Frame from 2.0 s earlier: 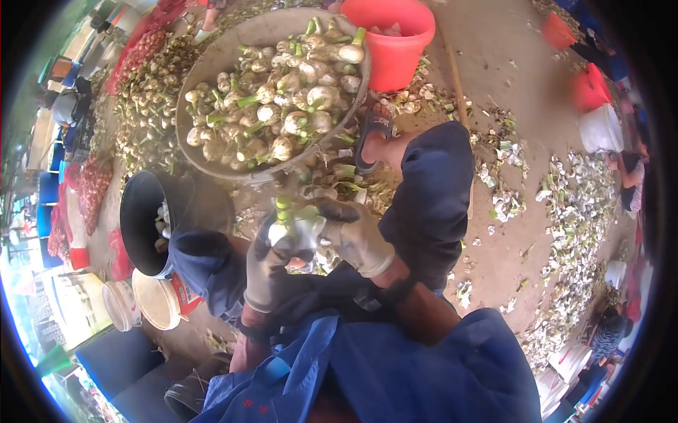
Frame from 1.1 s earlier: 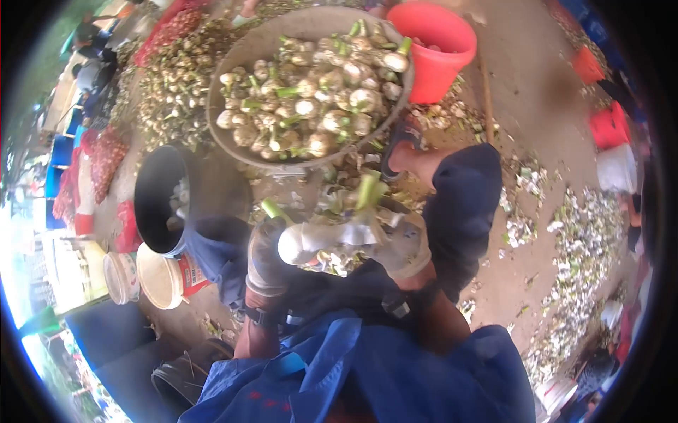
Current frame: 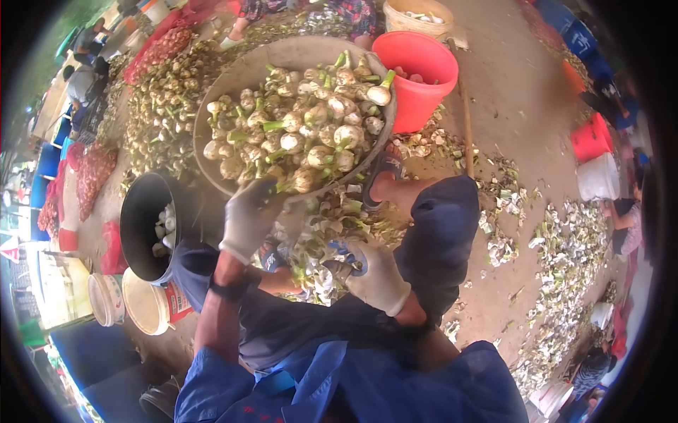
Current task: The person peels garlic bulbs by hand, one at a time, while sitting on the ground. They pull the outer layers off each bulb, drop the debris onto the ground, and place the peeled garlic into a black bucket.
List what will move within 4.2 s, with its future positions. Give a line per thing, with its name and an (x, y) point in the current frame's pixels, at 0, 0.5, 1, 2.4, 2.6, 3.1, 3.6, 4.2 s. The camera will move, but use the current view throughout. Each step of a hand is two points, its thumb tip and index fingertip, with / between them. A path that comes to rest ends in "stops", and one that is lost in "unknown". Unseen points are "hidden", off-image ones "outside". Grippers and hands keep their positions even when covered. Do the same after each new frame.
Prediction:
garlic bulb: (273, 176) (293, 185) (335, 255) (314, 261) (307, 255) (308, 276) (305, 279) (297, 275)
small blue-handled knife: (343, 253) (338, 272) (354, 247) (354, 264) (352, 265) hidden hidden (335, 266)
left hand: (275, 198)/(268, 180) (298, 188)/(297, 174) (330, 277)/(325, 238) (289, 249)/(316, 235) (307, 257)/(302, 235) (292, 261)/(316, 253) (293, 258)/(300, 253) (288, 270)/(285, 254)
right hand: (335, 262)/(335, 244) (330, 273)/(330, 262) (345, 249)/(337, 243) (345, 268)/(337, 249) (338, 270)/(332, 251) (372, 287)/(355, 266) (372, 278)/(354, 254) (317, 285)/(328, 254)

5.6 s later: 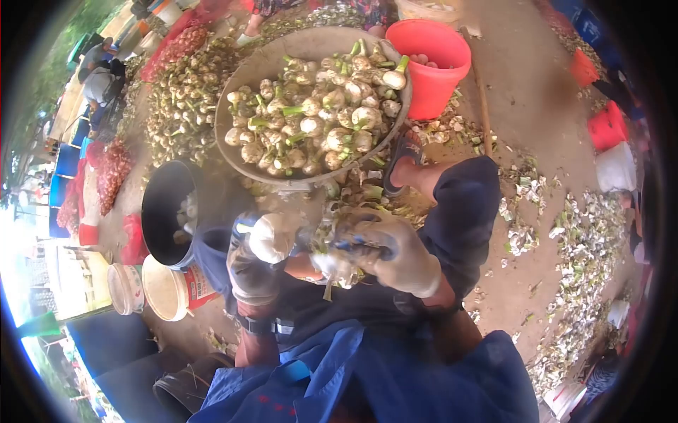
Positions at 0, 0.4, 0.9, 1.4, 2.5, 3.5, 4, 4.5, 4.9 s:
garlic bulb: (271, 238) (292, 241) (261, 217) (232, 212) hidden hidden hidden hidden hidden
garlic bulb: hidden hidden hidden hidden (247, 157) (331, 217) (326, 232) (321, 224) (324, 234)
small blue-handled knife: (355, 249) (345, 237) (332, 220) (322, 241) (335, 220) (363, 221) hidden hidden hidden
left hand: (280, 247)/(264, 221) (282, 238)/(283, 225) (274, 239)/(265, 218) (220, 229)/(226, 226) (248, 162)/(251, 155) (332, 240)/(319, 199) (319, 239)/(326, 215) (322, 223)/(325, 208) (306, 216)/(317, 214)
right hand: (353, 256)/(349, 235) (339, 242)/(321, 228) (321, 224)/(316, 216) (327, 249)/(316, 232) (333, 215)/(328, 218) (355, 231)/(347, 221) (353, 231)/(351, 214) (353, 235)/(351, 212) (381, 251)/(375, 236)

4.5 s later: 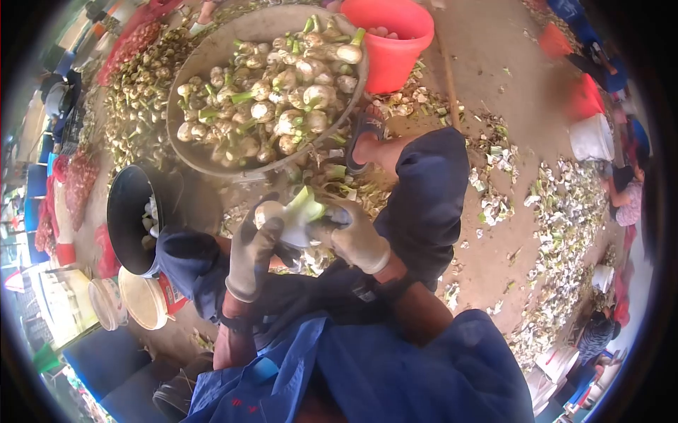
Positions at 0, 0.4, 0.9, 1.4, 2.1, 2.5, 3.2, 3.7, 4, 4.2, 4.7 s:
garlic bulb: (274, 218) (279, 229) (241, 228) (227, 222) (242, 213) (253, 225) (238, 224) (265, 227) (259, 219) (246, 220) (253, 221)
small blue-handled knife: hidden hidden hidden hidden (282, 254) (291, 216) (300, 213) (301, 224) (291, 227) (303, 211) (305, 214)
left hand: (273, 219)/(278, 200) (256, 212)/(271, 207) (249, 212)/(250, 207) (243, 223)/(215, 201) (248, 208)/(238, 192) (260, 220)/(247, 200) (253, 223)/(239, 204) (248, 205)/(260, 207) (259, 213)/(253, 195) (259, 227)/(248, 200) (269, 225)/(258, 196)
right hand: (310, 226)/(307, 201) (341, 241)/(334, 225) (326, 246)/(305, 230) (287, 250)/(283, 208) (272, 266)/(261, 253) (284, 227)/(288, 210) (301, 216)/(300, 204) (295, 229)/(295, 221) (287, 234)/(281, 228) (311, 220)/(305, 210) (276, 252)/(266, 211)

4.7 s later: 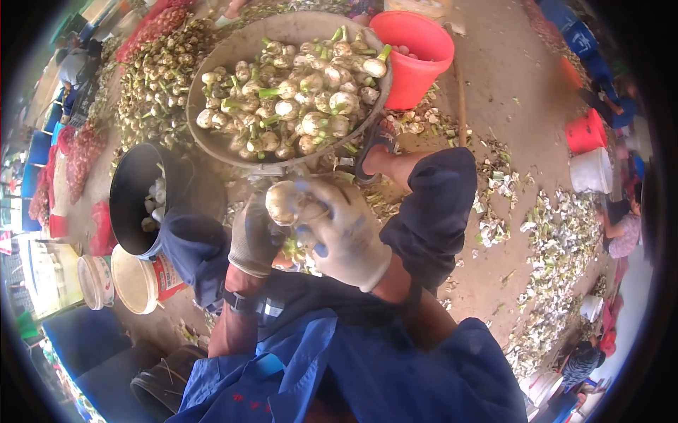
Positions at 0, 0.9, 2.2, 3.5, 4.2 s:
garlic bulb: (286, 203) (279, 212) (126, 201) (164, 158) hidden
garlic bulb: hidden hidden hidden (326, 200) (309, 227)
small blue-handled knife: (327, 208) (331, 213) (310, 215) hidden (326, 218)
left hand: (289, 216)/(281, 187) (288, 212)/(281, 195) (135, 225)/(141, 211) (325, 220)/(318, 185) (308, 249)/(307, 211)
right hand: (296, 240)/(295, 198) (335, 213)/(335, 197) (308, 224)/(301, 205) (333, 207)/(329, 191) (322, 220)/(325, 217)

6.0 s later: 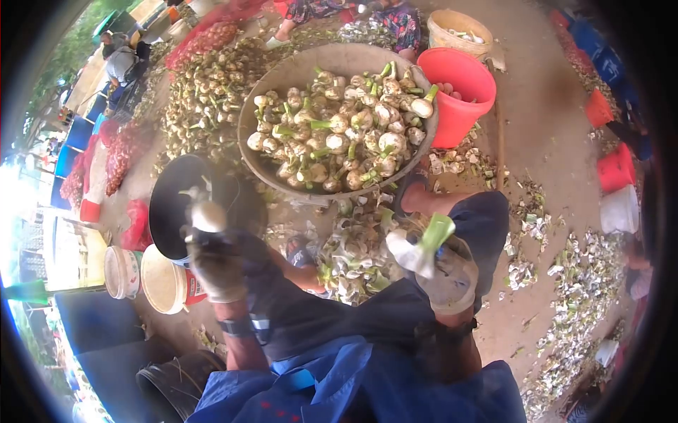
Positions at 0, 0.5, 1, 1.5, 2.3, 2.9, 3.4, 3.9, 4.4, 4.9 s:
garlic bulb: (209, 216) (200, 194) (200, 194) (200, 194) (200, 194) (200, 194) (200, 194) (200, 194) (200, 194) hidden
garlic bulb: hidden (291, 172) (346, 229) (365, 250) (355, 272) (364, 255) (354, 260) (357, 268) (359, 250) (296, 259)
small blue-handled knife: hidden (389, 228) (376, 229) (379, 241) (384, 260) (389, 248) hidden hidden hidden hidden
left hand: (203, 238)/(204, 230) (293, 181)/(289, 164) (335, 231)/(332, 215) (361, 273)/(354, 227) (355, 287)/(352, 256) (348, 267)/(345, 239) (357, 271)/(359, 254) (343, 281)/(350, 245) (355, 284)/(346, 237) (301, 280)/(301, 233)
right hand: (448, 251)/(430, 241) (382, 240)/(387, 227) (369, 249)/(377, 224) (360, 248)/(368, 248) (374, 261)/(374, 254) (379, 258)/(377, 246) (378, 258)/(374, 246) (393, 258)/(384, 241) (401, 255)/(386, 241) (403, 239)/(399, 233)

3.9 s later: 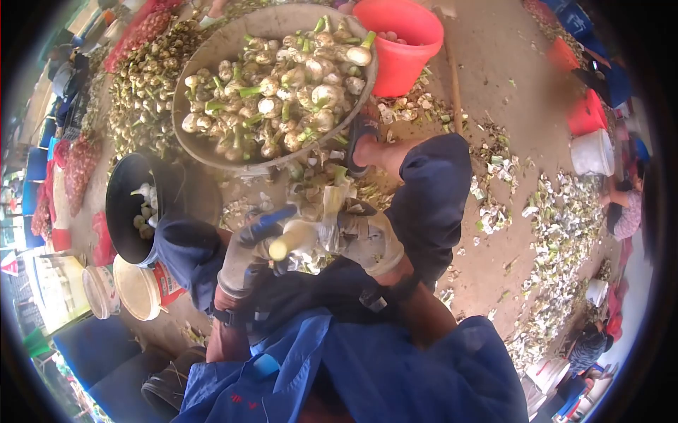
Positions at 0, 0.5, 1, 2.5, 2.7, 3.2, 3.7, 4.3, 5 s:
garlic bulb: (298, 237) (297, 216) (230, 238) hidden hidden hidden hidden hidden hidden
garlic bulb: hidden hidden hidden (321, 97) (314, 153) (305, 202) (260, 226) (274, 237) (285, 228)
left hand: (281, 254)/(287, 213) (299, 255)/(282, 204) (236, 261)/(234, 209) (315, 98)/(320, 89) (293, 164)/(304, 148) (315, 235)/(291, 187) (272, 242)/(255, 208) (279, 254)/(271, 206) (260, 232)/(282, 205)
right hand: (337, 219)/(325, 202) (345, 214)/(325, 202) (346, 196)/(341, 190) (334, 184)/(332, 179) (338, 176)/(336, 162) (305, 195)/(299, 186) (293, 223)/(285, 211) (304, 220)/(296, 204) (341, 225)/(322, 200)

